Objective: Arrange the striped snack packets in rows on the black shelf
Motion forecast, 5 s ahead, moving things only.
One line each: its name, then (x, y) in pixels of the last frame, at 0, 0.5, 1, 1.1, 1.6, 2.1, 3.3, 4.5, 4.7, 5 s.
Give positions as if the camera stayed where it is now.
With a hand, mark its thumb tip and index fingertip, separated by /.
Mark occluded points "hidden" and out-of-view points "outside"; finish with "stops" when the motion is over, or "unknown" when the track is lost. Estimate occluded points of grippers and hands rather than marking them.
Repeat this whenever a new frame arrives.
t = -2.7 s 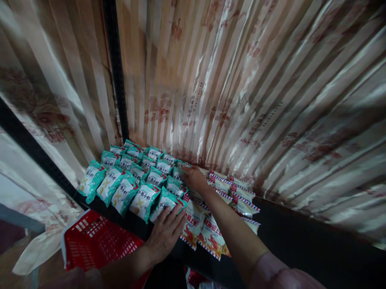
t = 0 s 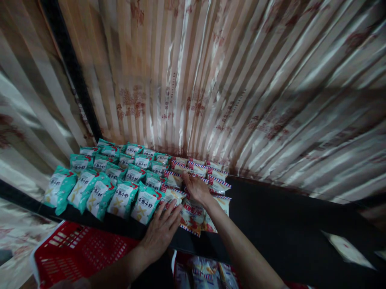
left hand: (177, 225)/(181, 217) (176, 224)/(181, 215) (177, 224)/(180, 216) (176, 224)/(180, 216) (176, 224)/(180, 215) (176, 225)/(181, 216) (174, 229)/(184, 222) (190, 251)/(197, 239) (201, 247)/(205, 237) (199, 243)/(206, 231)
right hand: (184, 172)/(184, 187) (191, 166)/(190, 175) unknown

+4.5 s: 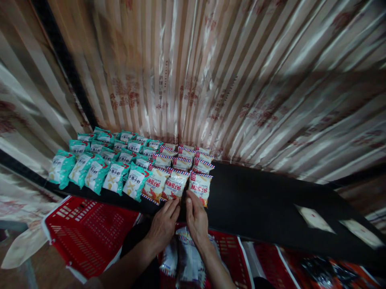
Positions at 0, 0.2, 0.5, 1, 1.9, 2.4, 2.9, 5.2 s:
left hand: (173, 215)/(181, 206) (183, 212)/(187, 205) (182, 209)/(188, 201) (181, 203)/(187, 195) (184, 209)/(189, 202) (184, 206)/(190, 202) (179, 153)/(183, 152) (203, 167)/(206, 165)
right hand: (190, 199)/(186, 191) (200, 185)/(196, 177) (191, 165)/(189, 162) (185, 163)/(183, 164) (194, 154)/(192, 152) (190, 150)/(189, 154) (189, 150)/(189, 152) (223, 147)/(218, 150)

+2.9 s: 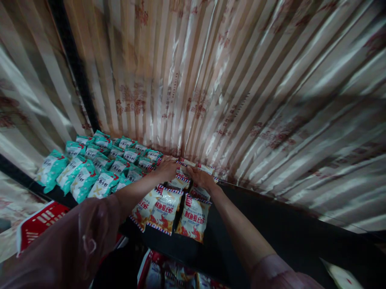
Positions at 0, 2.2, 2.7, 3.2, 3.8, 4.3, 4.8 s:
left hand: (176, 169)/(181, 169) (201, 191)/(205, 189) (215, 249)/(220, 231) (204, 248)/(212, 232) (183, 261)/(200, 243) (181, 261)/(199, 245) (188, 274)/(198, 260)
right hand: (188, 167)/(188, 169) (227, 170)/(222, 171) (221, 179)/(210, 176) unknown

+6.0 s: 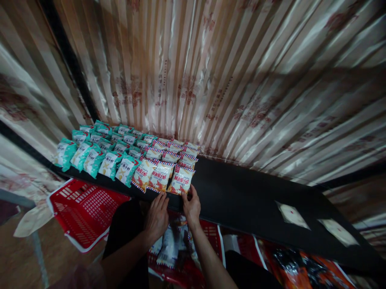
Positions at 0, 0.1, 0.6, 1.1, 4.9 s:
left hand: (163, 211)/(169, 199) (163, 210)/(169, 199) (165, 212)/(172, 202) (169, 216)/(177, 210) (177, 243)/(174, 235)
right hand: (184, 191)/(190, 185) (184, 191)/(189, 184) (184, 192)/(189, 185) (190, 199)/(195, 191) (198, 267)/(197, 263)

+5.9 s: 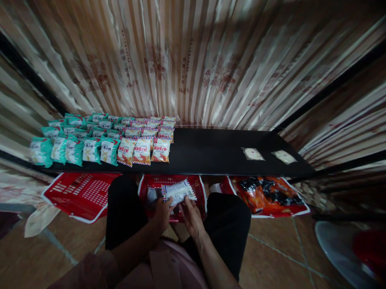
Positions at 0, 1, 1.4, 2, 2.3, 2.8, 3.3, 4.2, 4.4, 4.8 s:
white and red snack packet with striped edges: (179, 193) (185, 195) (186, 196) (185, 199) (183, 202) (181, 204) (178, 204) (182, 198) (184, 197) (185, 195)
left hand: (174, 197)/(171, 196) (179, 205)/(184, 197) (182, 211)/(187, 204) (181, 223)/(188, 207) (176, 216)/(186, 206) (181, 212)/(187, 203) (181, 203)/(183, 197) (182, 189)/(179, 184) (185, 193)/(184, 188) (178, 191)/(180, 189)
right hand: (188, 196)/(185, 197) (186, 193)/(184, 195) (186, 194)/(185, 197) (186, 194)/(183, 200) (186, 194)/(182, 200) (188, 196)/(186, 191) (179, 206)/(179, 194) (187, 194)/(183, 192) (190, 192)/(186, 189) (191, 190)/(184, 188)

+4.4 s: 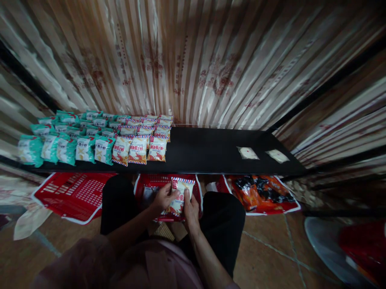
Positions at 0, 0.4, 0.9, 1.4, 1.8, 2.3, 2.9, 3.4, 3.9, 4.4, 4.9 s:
white and red snack packet with striped edges: (180, 196) (181, 194) (179, 192) (177, 186) (177, 184) (183, 174) (185, 160) (184, 154) (184, 149) (185, 144) (184, 139)
left hand: (181, 192)/(180, 187) (174, 190)/(177, 188) (171, 185)/(173, 187) (171, 182)/(174, 185) (175, 186)/(175, 183) (177, 176)/(175, 172) (178, 167)/(178, 159) (178, 160)/(177, 154) (178, 154)/(174, 149) (179, 149)/(177, 145) (179, 145)/(177, 141)
right hand: (186, 191)/(182, 188) (188, 189)/(181, 187) (183, 188)/(178, 187) (177, 193)/(178, 187) (178, 192)/(179, 186) (187, 178)/(183, 174) (189, 163)/(186, 162) (187, 157)/(186, 158) (187, 152)/(188, 150) (188, 147)/(188, 146) (187, 142)/(188, 141)

